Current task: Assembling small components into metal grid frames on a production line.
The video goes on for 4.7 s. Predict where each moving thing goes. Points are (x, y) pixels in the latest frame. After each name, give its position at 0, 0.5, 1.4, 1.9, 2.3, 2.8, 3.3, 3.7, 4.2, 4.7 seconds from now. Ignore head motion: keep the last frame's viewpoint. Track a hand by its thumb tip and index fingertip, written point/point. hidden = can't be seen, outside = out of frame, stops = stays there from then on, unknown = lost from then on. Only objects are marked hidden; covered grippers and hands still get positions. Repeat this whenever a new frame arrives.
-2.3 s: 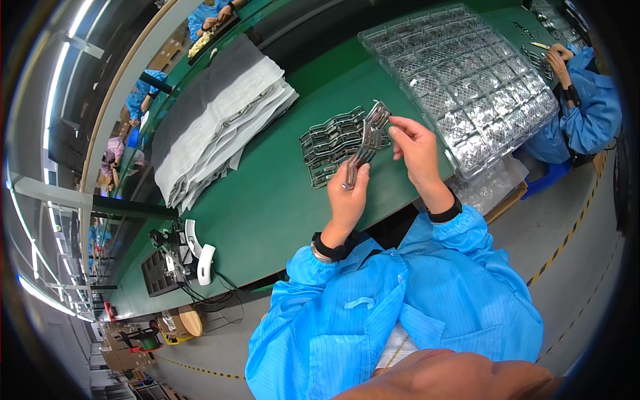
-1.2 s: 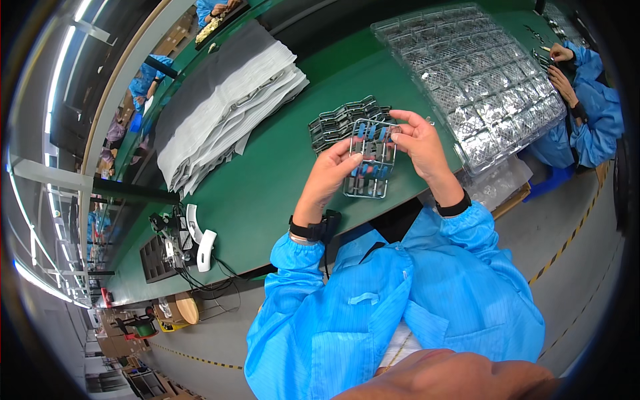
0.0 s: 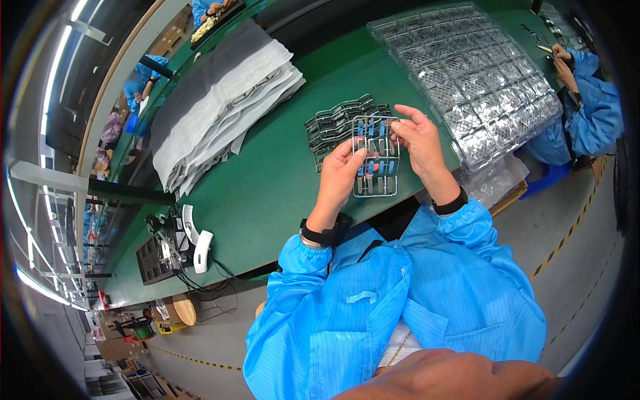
chrome grid frame with small parts: (375, 156) (373, 155) (374, 157) (370, 159) (364, 158) (367, 137) (376, 134) (390, 142) (391, 149) (389, 143)
small chrome component: hidden hidden hidden hidden hidden (380, 143) (383, 144) (497, 103) hidden hidden
left hand: (365, 152)/(369, 141) (365, 153)/(367, 141) (358, 148)/(364, 140) (354, 148)/(364, 142) (347, 147)/(361, 136) (378, 153)/(378, 147) (379, 154)/(380, 150) (384, 157)/(387, 149) (380, 156)/(381, 148) (378, 149)/(380, 142)
right hand: (397, 124)/(394, 113) (396, 125)/(394, 115) (400, 122)/(388, 116) (396, 129)/(387, 115) (393, 139)/(385, 125) (388, 148)/(388, 135) (392, 152)/(392, 135) (498, 116)/(495, 105) (551, 73)/(551, 71) (547, 75)/(547, 77)

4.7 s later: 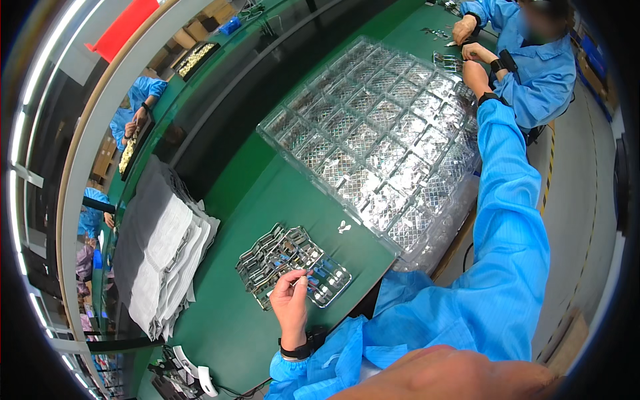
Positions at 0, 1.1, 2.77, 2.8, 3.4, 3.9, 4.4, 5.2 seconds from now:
chrome grid frame with small parts: (313, 270) (318, 283) (311, 297) (310, 298) (307, 294) (302, 304) (299, 304) (250, 325)
red plastic bin: (122, 30) (122, 30) (122, 30) (122, 30) (122, 30) (122, 30) (122, 30) (105, 34)
left hand: (304, 281)/(304, 273) (317, 292)/(296, 269) (306, 303)/(303, 292) (305, 302)/(305, 295) (308, 304)/(307, 296) (300, 311)/(302, 306) (300, 308)/(302, 301) (250, 329)/(256, 326)
right hand: (467, 71)/(467, 74) (374, 245)/(361, 232) (322, 288)/(316, 276) (323, 289)/(315, 277) (330, 287)/(324, 275) (323, 307)/(308, 265) (316, 292)/(307, 276) (114, 53)/(124, 41)

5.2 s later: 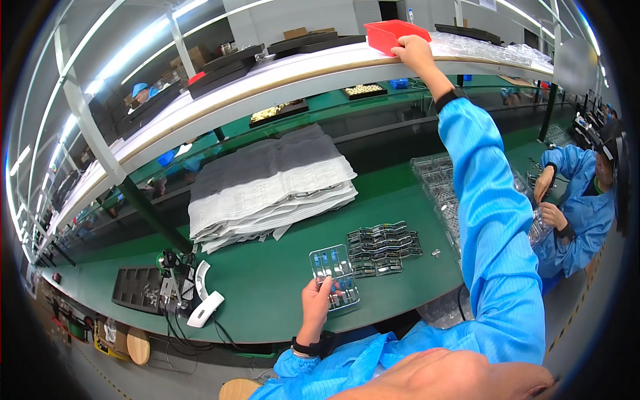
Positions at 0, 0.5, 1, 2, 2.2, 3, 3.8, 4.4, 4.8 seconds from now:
chrome grid frame with small parts: (334, 277) (352, 287) (347, 294) (334, 286) (326, 284) (324, 282) (338, 282) stops
red plastic bin: (396, 37) (445, 175) (429, 250) (427, 257) (419, 276) (421, 315) (422, 317) (426, 335) (410, 336)
left hand: (330, 282)/(334, 283) (347, 290)/(352, 290) (342, 296)/(346, 297) (334, 292)/(333, 290) (323, 290)/(319, 284) (321, 284)/(303, 275) (402, 310)/(399, 300) (418, 337)/(417, 323) (402, 341)/(400, 329)
right hand: (393, 52)/(401, 52) (444, 224)/(450, 218) (433, 289)/(432, 279) (428, 294)/(429, 286) (421, 314)/(422, 305) (428, 346)/(429, 338) (433, 346)/(433, 337) (466, 358)/(472, 347) (442, 338)/(445, 340)

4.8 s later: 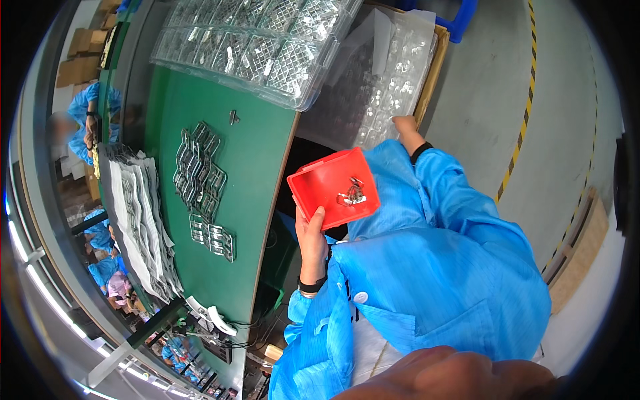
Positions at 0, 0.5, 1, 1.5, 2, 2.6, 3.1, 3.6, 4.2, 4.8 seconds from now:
red plastic bin: (334, 188) (339, 187) (338, 183) (336, 179) (337, 177) (347, 176) (306, 203) (103, 223) hidden hidden
left hand: (322, 213)/(313, 196) (325, 208)/(315, 193) (324, 203)/(315, 188) (323, 197)/(319, 187) (324, 194)/(323, 188) (330, 193)/(321, 178) (271, 223)/(278, 195) (211, 261)/(194, 257) (238, 252)/(214, 253) (248, 241)/(221, 239)
right hand: (394, 122)/(401, 119) (395, 138)/(402, 127) (361, 130)/(366, 113) (366, 134)/(366, 116) (375, 132)/(373, 112) (402, 122)/(400, 107) (376, 202)/(354, 209) (146, 216)/(124, 223) unknown

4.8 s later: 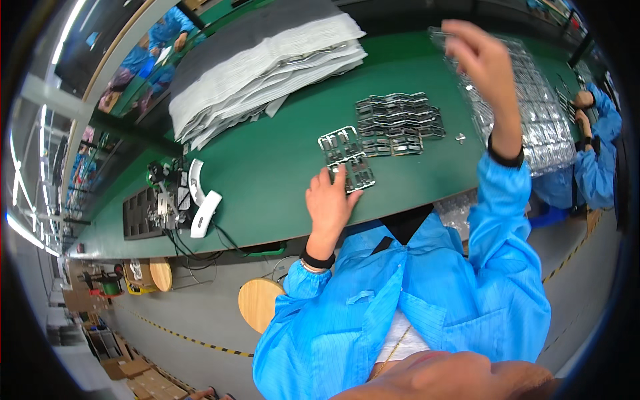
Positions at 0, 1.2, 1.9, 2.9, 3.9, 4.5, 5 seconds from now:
chrome grid frame with small parts: (346, 160) (348, 158) (369, 161) (376, 154) (382, 150) (366, 152) (372, 154)
left hand: (357, 196)/(342, 170) (342, 176)/(329, 176) (365, 177)/(365, 174) (368, 161)/(375, 165) (380, 159)/(382, 162) (358, 160)/(364, 165) (363, 162)/(369, 166)
right hand: (452, 47)/(447, 31) (381, 179)/(378, 160) (392, 168)/(393, 162) (397, 155)/(392, 152) (417, 137)/(404, 142) (417, 152)/(406, 146) (422, 156)/(410, 148)

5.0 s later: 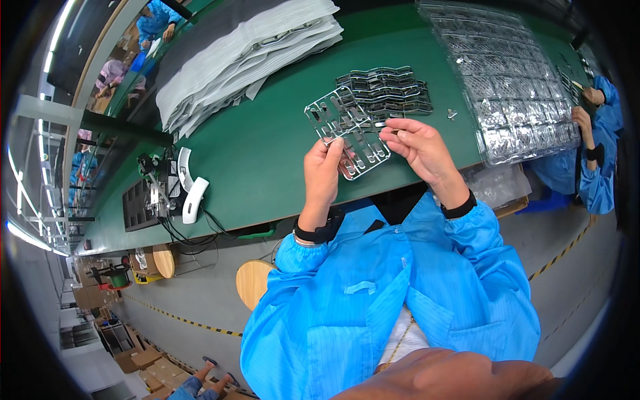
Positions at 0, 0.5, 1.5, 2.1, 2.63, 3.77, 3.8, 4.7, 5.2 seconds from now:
chrome grid frame with small parts: (347, 132) (352, 133) (343, 135) (343, 135) (343, 135) (343, 135) (343, 135) (372, 132) (392, 132)
small chrome component: (383, 125) (400, 130) (381, 150) (401, 156) (426, 168) hidden hidden hidden hidden
left hand: (338, 141)/(346, 145) (343, 142)/(350, 146) (383, 160)/(380, 143) (399, 165)/(402, 156) (426, 178)/(421, 170) (323, 159)/(301, 143) (323, 159)/(301, 142) (365, 152)/(365, 143) (389, 154)/(391, 148)
right hand: (402, 132)/(390, 125) (411, 129)/(398, 126) (399, 141)/(382, 132) (407, 153)/(389, 141) (434, 171)/(425, 172) (470, 154)/(469, 142) (434, 159)/(435, 146) (409, 159)/(402, 137) (420, 157)/(412, 143)

